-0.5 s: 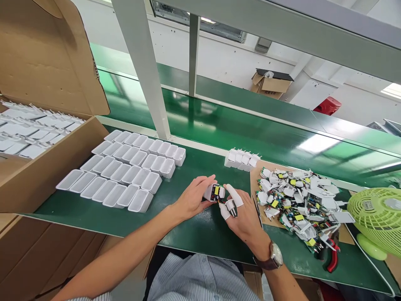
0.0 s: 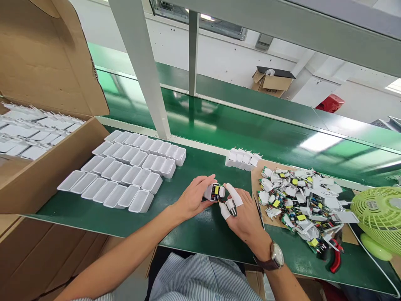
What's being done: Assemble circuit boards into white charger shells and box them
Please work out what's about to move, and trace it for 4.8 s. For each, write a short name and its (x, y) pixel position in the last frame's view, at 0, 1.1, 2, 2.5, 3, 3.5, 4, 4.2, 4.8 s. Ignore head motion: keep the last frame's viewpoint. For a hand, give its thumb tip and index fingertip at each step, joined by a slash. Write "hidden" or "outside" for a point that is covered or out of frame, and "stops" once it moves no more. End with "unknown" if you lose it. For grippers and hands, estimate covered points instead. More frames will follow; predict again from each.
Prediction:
white charger shell: (209, 192) (216, 196) (216, 195) (218, 196) (216, 194) (220, 197) (219, 200) (221, 199) (215, 157)
circuit board with white plug cap: (218, 192) (210, 188) (210, 186) (211, 187) (217, 183) (217, 191) (219, 196) (221, 194) (216, 152)
left hand: (215, 201)/(215, 176) (211, 192)/(211, 170) (211, 189)/(215, 184) (211, 190)/(214, 186) (220, 208)/(214, 183) (214, 200)/(220, 185) (223, 210)/(223, 205) (226, 205)/(225, 198) (215, 163)/(215, 159)
right hand: (226, 201)/(225, 182) (219, 201)/(212, 191) (219, 202)/(213, 193) (222, 204)/(225, 185) (224, 192)/(215, 190) (218, 203)/(222, 192) (212, 210)/(217, 181) (213, 209)/(217, 180) (215, 208)/(221, 180)

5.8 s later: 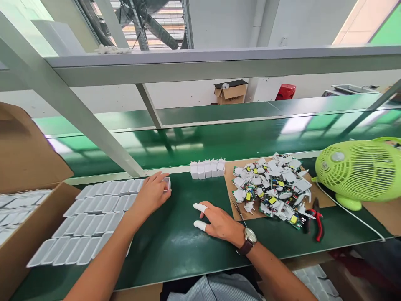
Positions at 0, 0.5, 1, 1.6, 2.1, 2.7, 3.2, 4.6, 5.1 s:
white charger shell: (166, 184) (185, 202) (183, 202) (186, 207) (185, 207) (185, 209) (184, 208) (185, 209) (190, 209)
circuit board with white plug cap: hidden (246, 196) (209, 210) (207, 211) (195, 207) (188, 207) (186, 206) (178, 207) (179, 209)
left hand: (169, 191)/(165, 195) (188, 208)/(185, 211) (186, 210)/(183, 212) (190, 215)/(187, 205) (188, 217)/(183, 191) (190, 216)/(182, 193) (188, 215)/(181, 192) (180, 208)/(180, 190) (185, 216)/(174, 187)
right hand: (198, 223)/(192, 205) (250, 196)/(241, 190) (211, 203)/(211, 191) (217, 214)/(206, 200) (207, 213)/(198, 196) (201, 213)/(188, 199) (200, 213)/(185, 196) (189, 217)/(179, 207) (197, 213)/(186, 208)

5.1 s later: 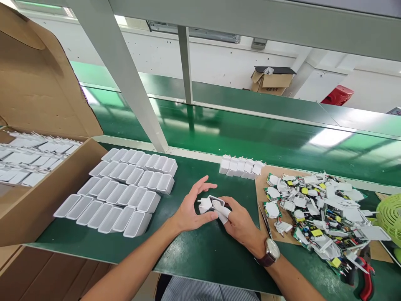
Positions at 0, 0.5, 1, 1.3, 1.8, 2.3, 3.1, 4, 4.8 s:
white charger shell: (216, 205) (217, 205) (216, 207) (218, 204) (219, 205) (222, 210) (221, 214) (220, 212) (209, 167)
circuit board with white plug cap: (207, 204) (207, 202) (206, 202) (213, 197) (210, 203) (214, 203) (218, 206) (220, 207) (210, 161)
left hand: (216, 216)/(207, 178) (208, 205)/(210, 197) (207, 204)/(208, 197) (214, 216)/(209, 182) (212, 212)/(212, 184) (211, 207)/(211, 182) (218, 219)/(215, 219) (223, 226)/(226, 214) (210, 173)/(208, 169)
right hand: (224, 213)/(213, 204) (220, 212)/(214, 201) (217, 216)/(217, 196) (223, 208)/(219, 196) (224, 212)/(221, 198) (225, 217)/(224, 196) (257, 202)/(242, 178) (219, 226)/(224, 191) (220, 221)/(224, 191)

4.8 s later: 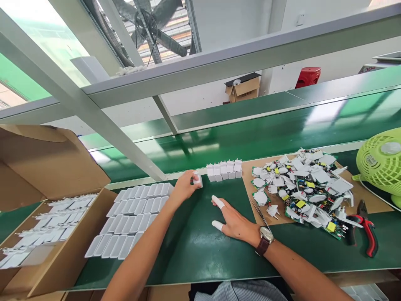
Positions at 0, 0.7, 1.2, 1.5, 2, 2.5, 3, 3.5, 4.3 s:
circuit board with white plug cap: (196, 176) (203, 170) stops
white charger shell: (167, 205) (167, 205) (188, 204) (199, 208) (199, 210) (200, 211) (195, 212) (202, 211) (201, 214)
circuit board with white plug cap: hidden (261, 198) (261, 198) (270, 198) (221, 211) (216, 206) (205, 217) (208, 209) (205, 213)
left hand: (199, 186)/(196, 183) (171, 200)/(167, 195) (187, 211)/(185, 213) (205, 213)/(201, 216) (204, 218)/(203, 218) (211, 230)/(199, 194) (208, 231)/(204, 209) (209, 222)/(198, 194) (206, 220)/(199, 198)
right hand: (216, 224)/(211, 196) (217, 222)/(208, 201) (280, 212)/(261, 207) (271, 202)/(264, 196) (234, 211)/(232, 198) (225, 214)/(217, 200) (216, 223)/(202, 207) (219, 216)/(207, 203) (216, 221)/(201, 204)

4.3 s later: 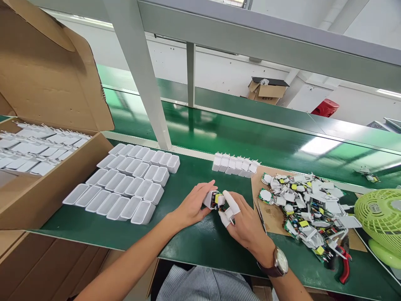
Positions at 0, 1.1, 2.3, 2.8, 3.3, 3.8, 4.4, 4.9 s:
white charger shell: (210, 199) (209, 198) (217, 196) (218, 199) (217, 198) (216, 199) (217, 201) (219, 200)
circuit board with white plug cap: (219, 200) (218, 197) (208, 192) (210, 196) (210, 193) (209, 192) (209, 202) (218, 195)
left hand: (212, 206)/(215, 182) (213, 205)/(214, 180) (214, 204)/(207, 173) (211, 200)/(211, 178) (211, 199)/(209, 176) (219, 212)/(213, 184) (216, 206)/(213, 203) (224, 209)/(223, 203)
right hand: (227, 211)/(222, 191) (227, 206)/(223, 186) (223, 205)/(213, 193) (221, 204)/(214, 194) (218, 206)/(213, 195) (222, 195)/(213, 200) (210, 211)/(215, 186) (212, 213)/(215, 186)

